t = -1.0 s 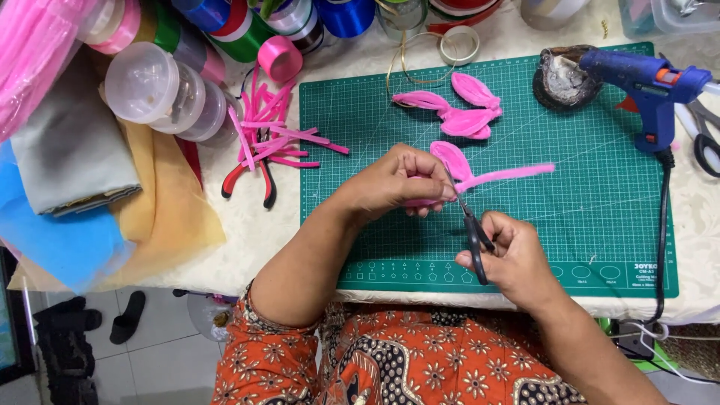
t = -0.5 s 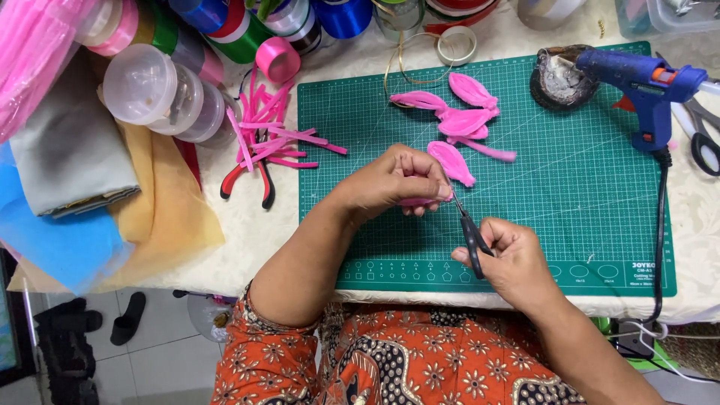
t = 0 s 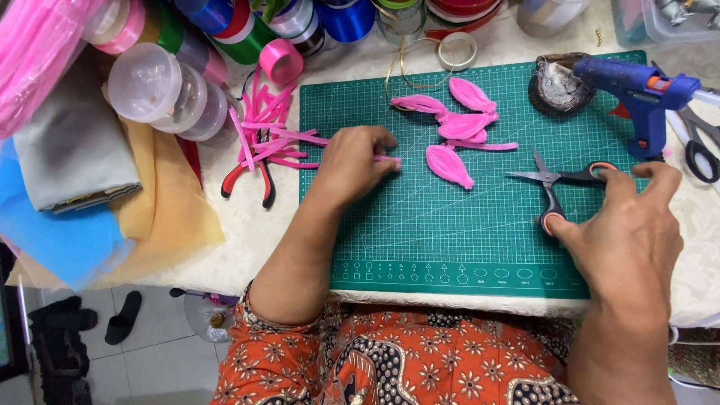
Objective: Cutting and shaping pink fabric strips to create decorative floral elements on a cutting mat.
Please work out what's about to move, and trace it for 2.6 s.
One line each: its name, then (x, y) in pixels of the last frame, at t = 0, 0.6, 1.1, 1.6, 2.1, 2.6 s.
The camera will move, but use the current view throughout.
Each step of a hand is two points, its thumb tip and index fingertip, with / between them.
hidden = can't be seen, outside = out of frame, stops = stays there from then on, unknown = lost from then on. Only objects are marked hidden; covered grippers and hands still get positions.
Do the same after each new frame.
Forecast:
black and orange scissors: (558, 187) (589, 188) stops
pink pipe cleaner petal: (384, 161) (369, 167) stops
short pink pipe cleaner strip: (484, 146) (480, 145) (478, 142) (487, 145) (478, 142) (412, 228)
left hand: (399, 166)/(394, 145) (441, 162)/(434, 163) (455, 154)/(451, 147) (164, 202)/(150, 196) (57, 357)/(5, 376) (395, 244)/(386, 217)
right hand: (549, 221)/(605, 174) (514, 159)/(510, 142) (504, 147)/(503, 148) (509, 150)/(509, 151) (503, 154)/(502, 152) (434, 232)/(436, 227)

